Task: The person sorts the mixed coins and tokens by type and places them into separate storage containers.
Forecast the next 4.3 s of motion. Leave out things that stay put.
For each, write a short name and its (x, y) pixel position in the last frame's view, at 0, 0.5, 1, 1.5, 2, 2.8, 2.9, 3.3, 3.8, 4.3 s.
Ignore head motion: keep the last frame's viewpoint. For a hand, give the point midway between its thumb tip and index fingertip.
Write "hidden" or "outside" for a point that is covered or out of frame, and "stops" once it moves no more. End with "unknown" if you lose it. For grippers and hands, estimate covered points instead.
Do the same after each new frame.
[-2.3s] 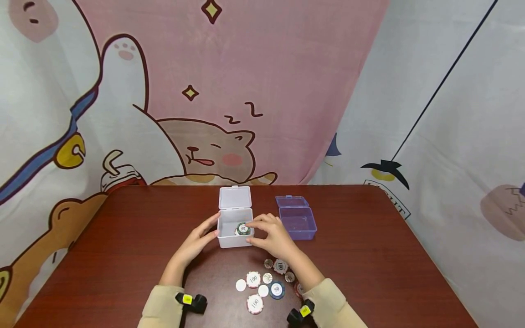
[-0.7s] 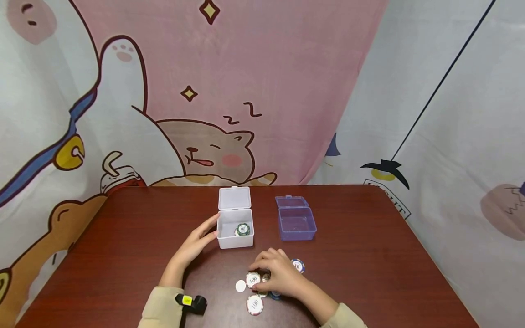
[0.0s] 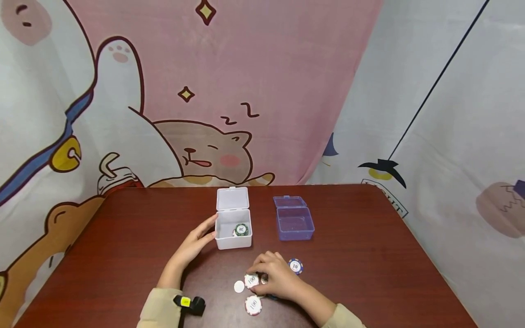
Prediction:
white poker chip with red edge marks: (252, 281) (248, 264) (250, 266) (250, 265) (250, 256) (244, 230) (243, 227) (241, 223) (240, 224) (239, 232)
right hand: (254, 283) (253, 280) (249, 269) (250, 268) (249, 257) (244, 231) (244, 229) (241, 224) stops

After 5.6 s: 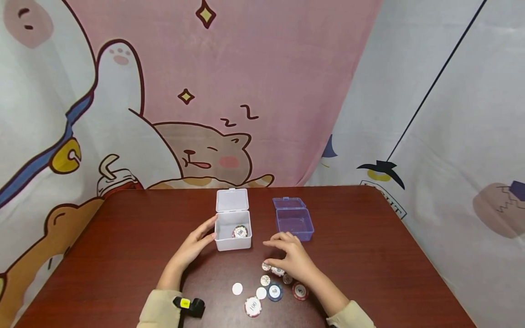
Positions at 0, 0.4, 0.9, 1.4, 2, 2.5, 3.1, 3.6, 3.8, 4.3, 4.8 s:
white poker chip with red edge marks: (278, 271) (278, 271) (279, 268) (279, 267) (278, 266) (272, 263) (263, 253) (256, 242) (253, 238) (246, 228) (241, 224)
right hand: (269, 254) (277, 263) (280, 270) (280, 270) (280, 268) (274, 264) (265, 254) (258, 243) (255, 239) (247, 229) (243, 226)

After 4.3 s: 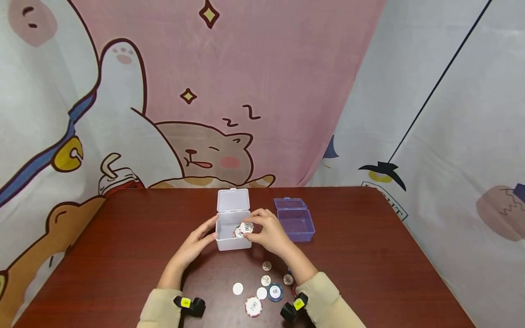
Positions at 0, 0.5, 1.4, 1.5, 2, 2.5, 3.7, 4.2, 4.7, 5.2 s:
right hand: (248, 230) (244, 226) (244, 224) (245, 224) (254, 229) (265, 240) (294, 266) (299, 270) stops

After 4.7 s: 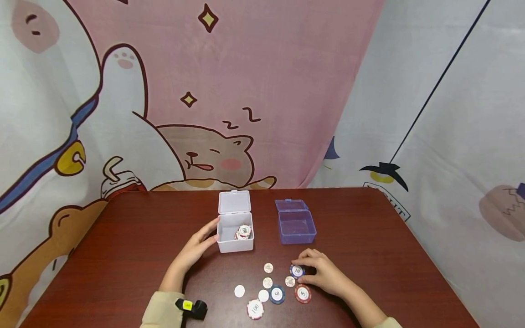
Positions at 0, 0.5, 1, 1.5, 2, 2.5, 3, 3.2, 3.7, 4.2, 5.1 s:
blue and white poker chip marked 10: (297, 271) (297, 271) (294, 269) (285, 264) (275, 257) (265, 246) (257, 237) (254, 234) (246, 229) (244, 226) (243, 231)
right hand: (300, 273) (300, 273) (298, 270) (288, 266) (279, 258) (269, 248) (260, 239) (257, 235) (249, 230) stops

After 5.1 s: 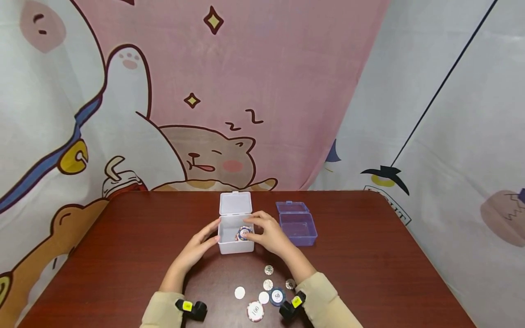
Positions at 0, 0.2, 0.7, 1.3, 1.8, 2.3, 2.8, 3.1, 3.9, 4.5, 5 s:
dark blue poker chip marked 50: (277, 296) (277, 296) (277, 296) (277, 296) (277, 296) (277, 296) (277, 296) (277, 296) (278, 296) (276, 291) (271, 283)
right hand: (249, 229) (253, 232) (260, 242) (267, 259) (274, 274) (280, 287) (281, 296) (280, 298) (280, 300) (278, 293) (274, 285)

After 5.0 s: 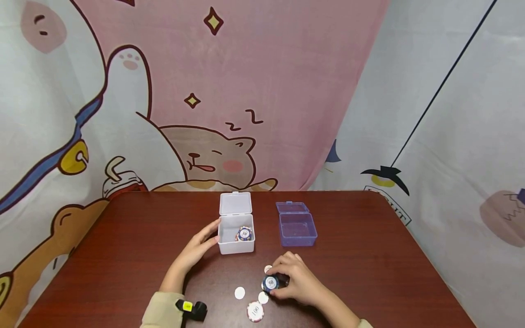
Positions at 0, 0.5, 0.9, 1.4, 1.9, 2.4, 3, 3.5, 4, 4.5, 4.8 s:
dark blue poker chip marked 50: (271, 283) (264, 269) (259, 256) (254, 242) (248, 233) (245, 228) (244, 227) (243, 233) stops
right hand: (274, 286) (268, 271) (263, 259) (257, 244) (251, 235) (248, 231) (247, 230) (249, 230) (256, 245) (255, 266) (256, 279)

